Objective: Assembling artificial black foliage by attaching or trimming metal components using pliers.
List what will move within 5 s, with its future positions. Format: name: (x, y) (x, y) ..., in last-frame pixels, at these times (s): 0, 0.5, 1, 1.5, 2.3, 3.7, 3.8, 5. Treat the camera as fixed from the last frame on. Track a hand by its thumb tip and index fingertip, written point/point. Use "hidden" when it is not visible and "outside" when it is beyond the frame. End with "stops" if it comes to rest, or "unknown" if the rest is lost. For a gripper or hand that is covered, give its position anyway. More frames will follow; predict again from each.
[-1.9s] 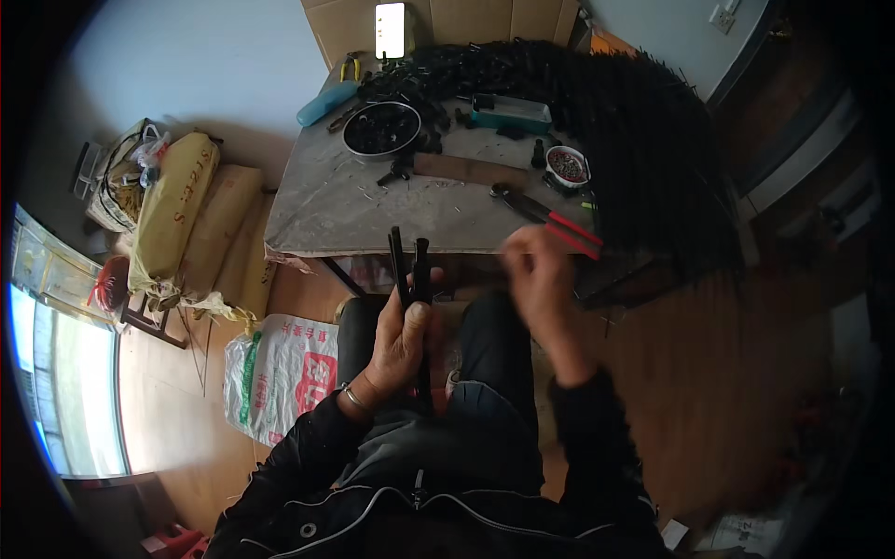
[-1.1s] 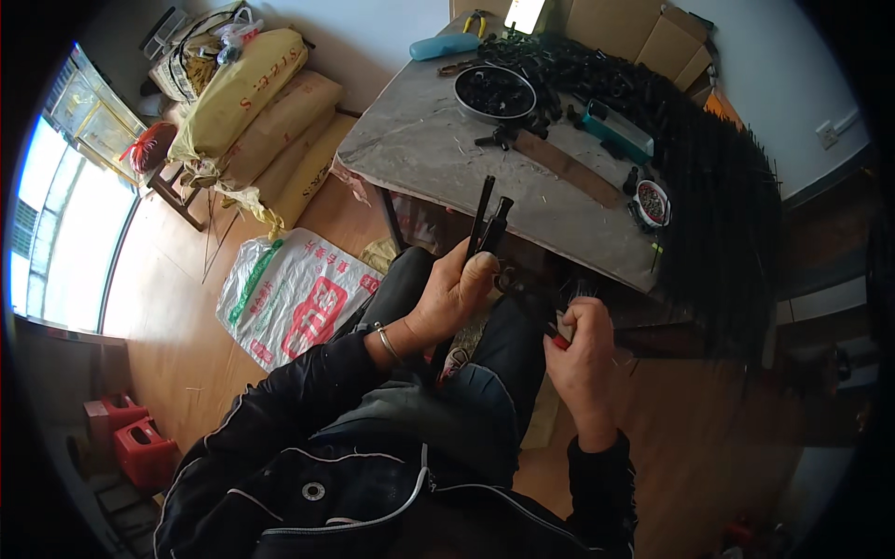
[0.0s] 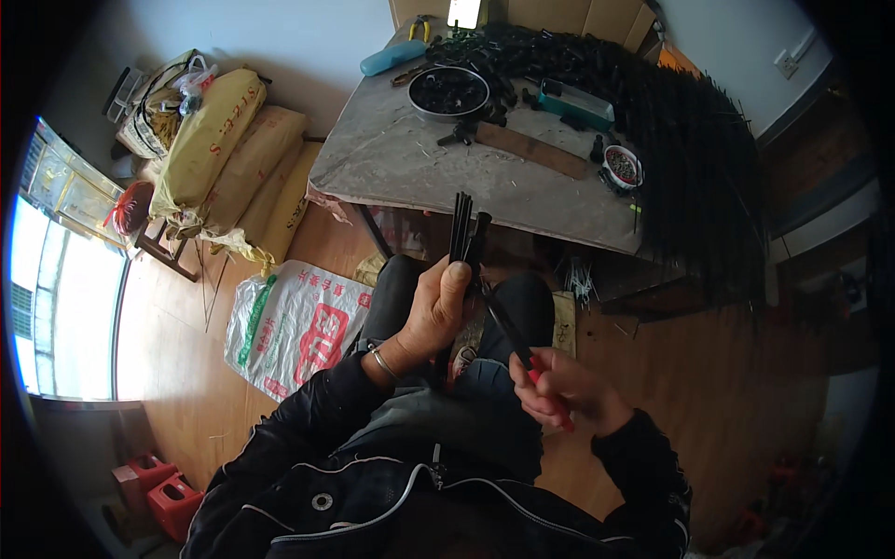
red-handled pincer pliers: (516, 342) (513, 347) (519, 340) (509, 337) (547, 301) (518, 333) (518, 337) (506, 342)
left hand: (462, 264)/(479, 282) (462, 261)/(477, 284) (460, 258)/(480, 282) (453, 249)/(483, 283) (463, 247)/(483, 262) (483, 259)/(481, 275) (478, 254)/(484, 274) (444, 257)/(471, 277)
right hand: (561, 373)/(526, 384) (559, 367)/(534, 382) (520, 353)/(518, 361) (502, 353)/(509, 378) (576, 320)/(584, 297) (528, 362)/(519, 356) (514, 373)/(508, 357) (534, 359)/(521, 368)

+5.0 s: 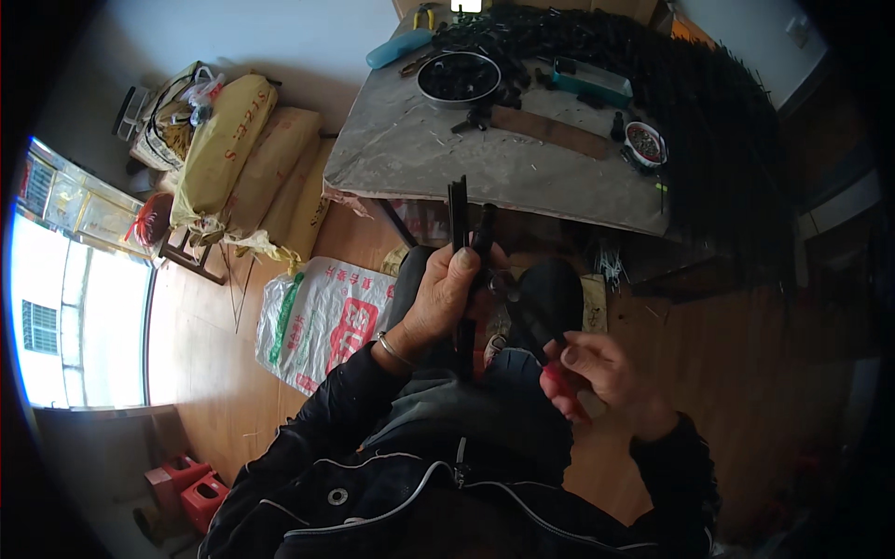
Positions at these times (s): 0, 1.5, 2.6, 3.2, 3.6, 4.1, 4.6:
red-handled pincer pliers: (534, 335) (545, 319) (631, 128) (626, 138) (535, 223) (522, 238) (522, 243)
bundle of black metal ribs: (466, 279) (478, 271) (484, 240) (470, 244) (454, 258) stops
left hand: (467, 249)/(497, 268) (492, 224)/(520, 265) (497, 197)/(522, 222) (483, 211)/(509, 228) (465, 226)/(489, 225) (466, 225)/(487, 232) (463, 223)/(487, 232)
right hand: (563, 353)/(551, 362) (542, 342)/(537, 351) (641, 143)/(645, 139) (614, 135)/(615, 157) (513, 224)/(503, 241) (500, 232)/(491, 242) (496, 234)/(490, 238)

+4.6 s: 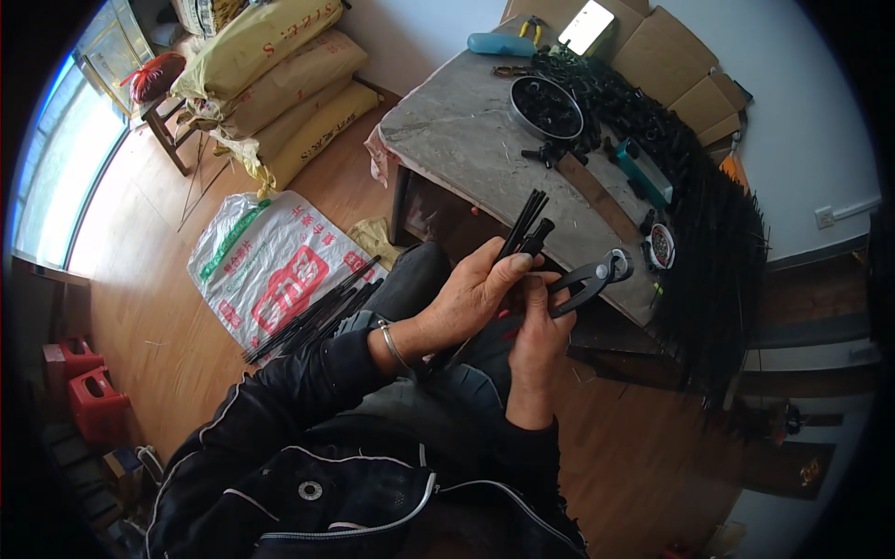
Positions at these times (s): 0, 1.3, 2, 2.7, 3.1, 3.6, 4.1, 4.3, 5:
red-handled pincer pliers: (566, 295) (555, 361) (562, 362) (588, 242) stops
bundle of black metal ribs: (494, 278) (497, 287) (504, 290) (498, 156) (463, 277) (583, 317) (505, 323) (485, 323) (483, 337)
left hand: (525, 254)/(530, 267) (528, 253)/(530, 296) (538, 257)/(535, 301) (542, 138)/(527, 156) (373, 128)/(387, 158) (599, 367)/(610, 301) (561, 293)/(565, 280) (529, 273)/(531, 267) (541, 319)/(524, 319)
right hand: (537, 272)/(524, 271) (532, 368)/(529, 373) (544, 375)/(534, 373) (568, 248)/(594, 239) (549, 373)/(537, 335) (618, 304)/(597, 307) (494, 291)/(509, 287) (499, 289)/(508, 285) (509, 319)/(516, 308)

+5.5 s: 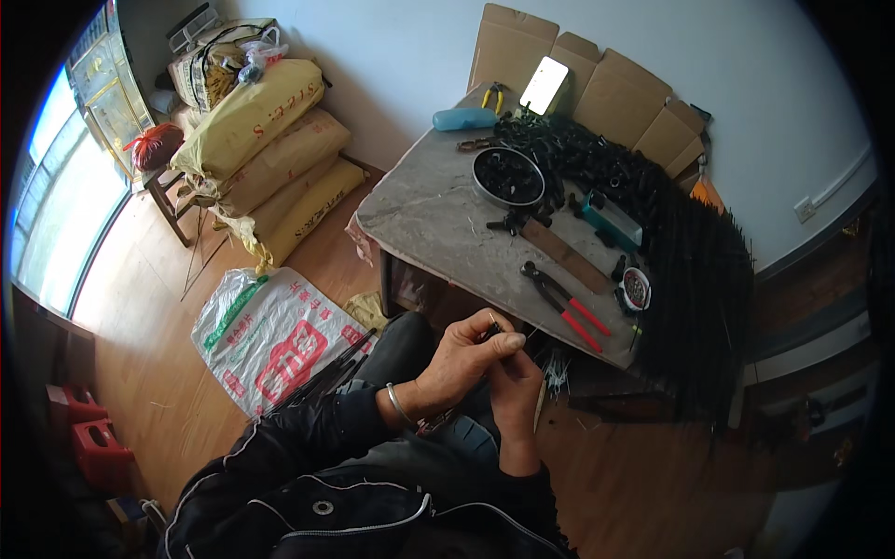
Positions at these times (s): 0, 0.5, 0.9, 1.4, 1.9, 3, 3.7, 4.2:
bundle of black metal ribs: (461, 391) (465, 364) (468, 359) (469, 367) (476, 363) (469, 370) stops
small black plastic cap: hidden hidden hidden hidden (510, 299) (500, 309) (492, 309) (498, 301)
left hand: (515, 335)/(513, 341) (506, 193)/(498, 186) (508, 191)/(507, 188) (512, 188)/(513, 185) (510, 285)/(521, 292) (500, 294)/(515, 306) (492, 292)/(505, 307) (494, 307)/(505, 297)
right hand: (486, 350)/(489, 344) (483, 343)/(483, 339) (484, 343)/(482, 337) (489, 349)/(487, 345) (495, 332)/(493, 331) (488, 337)/(482, 337) (478, 336)/(474, 339) (481, 329)/(477, 332)

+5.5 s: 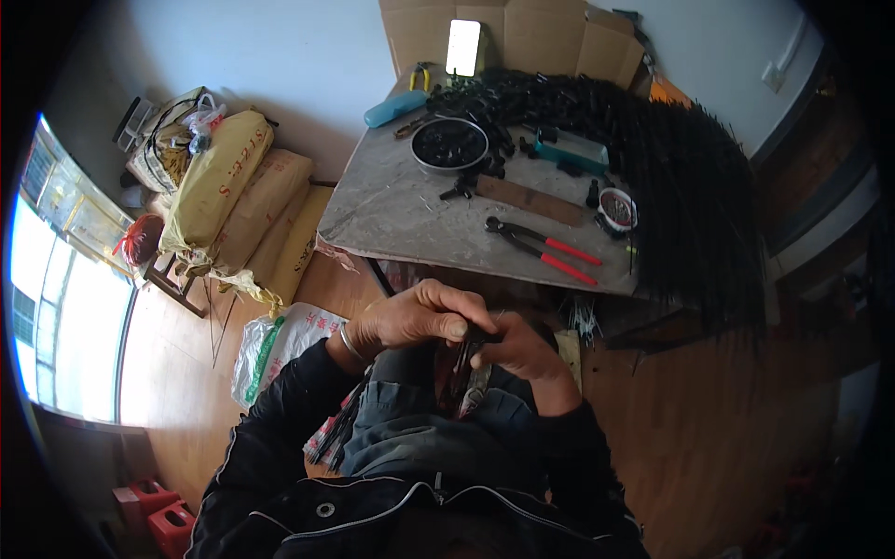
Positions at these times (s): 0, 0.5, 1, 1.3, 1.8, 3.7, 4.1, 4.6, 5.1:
red-handled pincer pliers: (541, 247) (541, 247) (541, 247) (541, 247) (541, 247) (516, 303) (482, 365) (484, 368) (497, 353)
bundle of black metal ribs: (461, 363) (456, 344) (446, 350) (445, 357) (439, 354) (421, 328) (420, 335) (421, 345) (422, 346)
small black plastic cap: (473, 331) (465, 275) (448, 281) (447, 291) (429, 284) hidden hidden hidden hidden
left hand: (466, 323)/(489, 320) (481, 285)/(468, 261) (461, 291)/(456, 274) (472, 308)/(465, 290) (449, 296)/(459, 303) (417, 267)/(454, 294) (422, 273)/(453, 303) (408, 281)/(448, 319) (423, 289)/(453, 322)
right hand: (462, 347)/(469, 350) (463, 295)/(466, 308) (460, 305)/(464, 312) (461, 311)/(458, 325) (472, 311)/(476, 319) (542, 308)/(541, 300) (503, 387)/(489, 388) (496, 403)/(489, 397) (504, 399)/(506, 379)

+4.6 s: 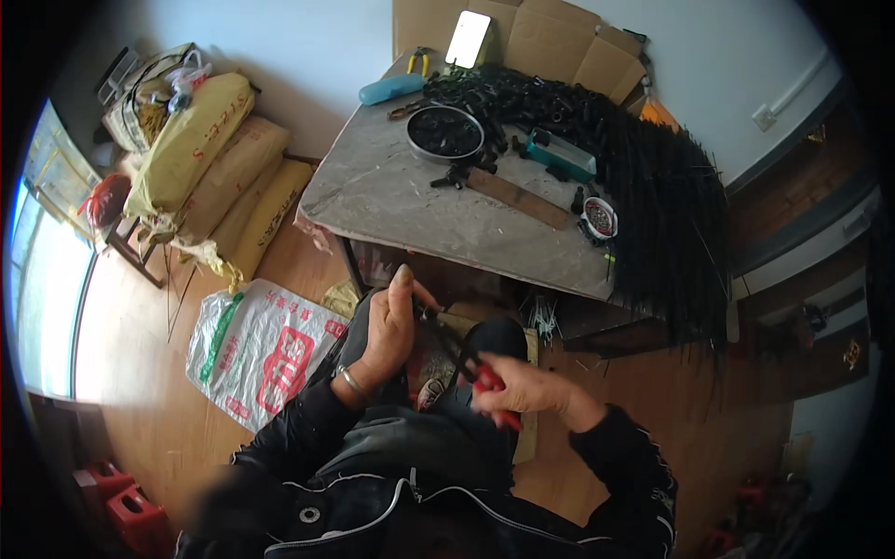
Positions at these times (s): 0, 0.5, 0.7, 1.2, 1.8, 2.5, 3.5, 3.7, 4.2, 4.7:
red-handled pincer pliers: (466, 361) (476, 345) (474, 358) (470, 365) (480, 315) (439, 233) (488, 276) (467, 284) (465, 290) (438, 297)
bundle of black metal ribs: (406, 333) (407, 334) (410, 330) (415, 330) (385, 318) (369, 312) (419, 341) (420, 345) (399, 342) (393, 341)
left hand: (400, 266)/(433, 308) (414, 275)/(438, 311) (426, 270)/(449, 317) (429, 267)/(454, 319) (387, 258)/(423, 300) (358, 250)/(398, 284) (419, 285)/(448, 271) (425, 295)/(446, 275) (391, 287)/(428, 279) (382, 283)/(421, 283)
right hand: (477, 396)/(468, 390) (485, 392)/(486, 373) (469, 381)/(465, 383) (471, 376)/(457, 385) (485, 317)/(481, 306) (455, 239)/(438, 214) (454, 267)/(452, 269) (451, 273)/(453, 276) (438, 287)/(433, 298) (417, 293)/(409, 300)

